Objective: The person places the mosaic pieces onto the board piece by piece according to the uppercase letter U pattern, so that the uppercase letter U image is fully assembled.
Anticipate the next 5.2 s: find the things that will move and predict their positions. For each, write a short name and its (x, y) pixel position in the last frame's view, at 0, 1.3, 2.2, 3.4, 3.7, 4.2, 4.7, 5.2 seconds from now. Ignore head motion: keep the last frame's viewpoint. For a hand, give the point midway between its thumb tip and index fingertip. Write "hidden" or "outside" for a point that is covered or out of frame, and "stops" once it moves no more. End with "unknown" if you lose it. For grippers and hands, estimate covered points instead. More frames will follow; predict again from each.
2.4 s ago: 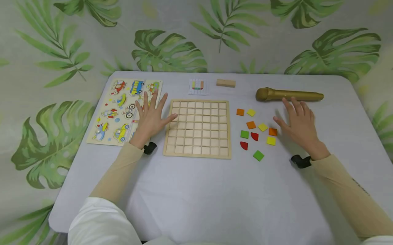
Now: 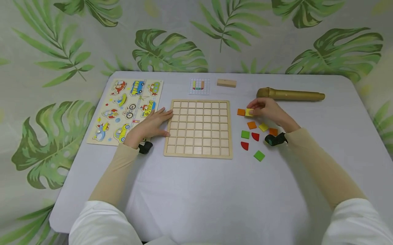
yellow square tile: (249, 112) (186, 110) stops
yellow square tile: (263, 127) (263, 127) (263, 127) (263, 127) (263, 127) (263, 126) (263, 126) (245, 119)
right hand: (250, 110) (189, 108) (196, 106) (269, 114) (268, 120) (265, 126) (264, 123) (247, 116)

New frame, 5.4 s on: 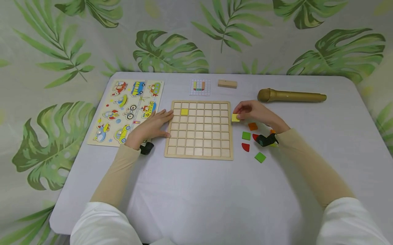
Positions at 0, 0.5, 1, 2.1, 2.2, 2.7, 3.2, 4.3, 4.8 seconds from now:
yellow square tile: (235, 118) (209, 116) (187, 117) (183, 118) stops
right hand: (238, 115) (211, 113) (189, 115) (197, 112) (202, 112) (233, 112) (263, 117) (272, 140) (272, 139)

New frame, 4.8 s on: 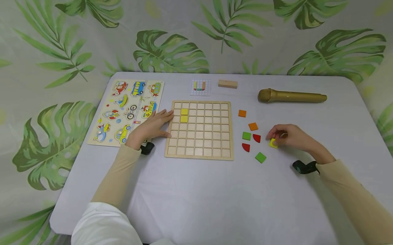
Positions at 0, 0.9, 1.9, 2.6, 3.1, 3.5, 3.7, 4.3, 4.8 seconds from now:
yellow square tile: (273, 143) (238, 126) (186, 125) (183, 127) stops
right hand: (272, 139) (240, 124) (190, 122) (188, 124) (210, 118) (237, 117) (254, 118) (264, 125) (258, 136)

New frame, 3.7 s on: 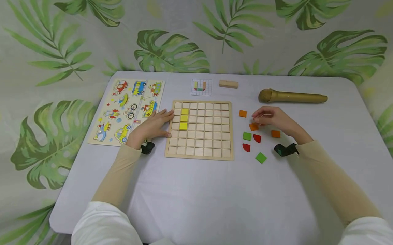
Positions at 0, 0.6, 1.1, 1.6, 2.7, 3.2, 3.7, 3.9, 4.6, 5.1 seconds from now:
red quarter-circle tile: (257, 138) (257, 138) (257, 138) (258, 138) (208, 132) (184, 134) stops
right hand: (255, 118) (265, 126) (258, 137) (258, 137) (211, 130) (187, 131) (185, 131) (187, 131) (221, 126) (252, 125)

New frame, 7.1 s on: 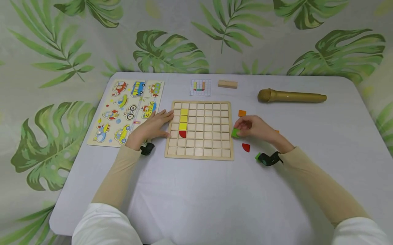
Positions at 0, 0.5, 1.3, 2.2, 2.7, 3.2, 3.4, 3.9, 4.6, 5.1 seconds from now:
green square tile: (235, 133) (205, 133) (190, 135) stops
green square tile: (257, 158) (257, 158) (257, 158) (257, 158) (257, 158) (257, 158) (257, 158) (260, 157) (258, 151) (237, 139)
right hand: (238, 131) (208, 130) (194, 132) (233, 128) (257, 131) (260, 141) (260, 147) (261, 155) (261, 148) (240, 136)

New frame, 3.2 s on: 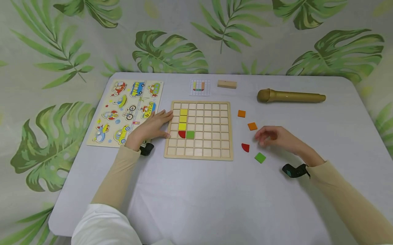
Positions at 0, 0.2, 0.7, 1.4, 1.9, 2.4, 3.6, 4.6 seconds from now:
green square tile: (260, 157) (260, 157) (260, 157) (257, 151) (237, 139) (212, 135) (198, 135) (199, 135)
right hand: (259, 141) (259, 148) (260, 155) (260, 148) (239, 136) (215, 132) (202, 133) (244, 121)

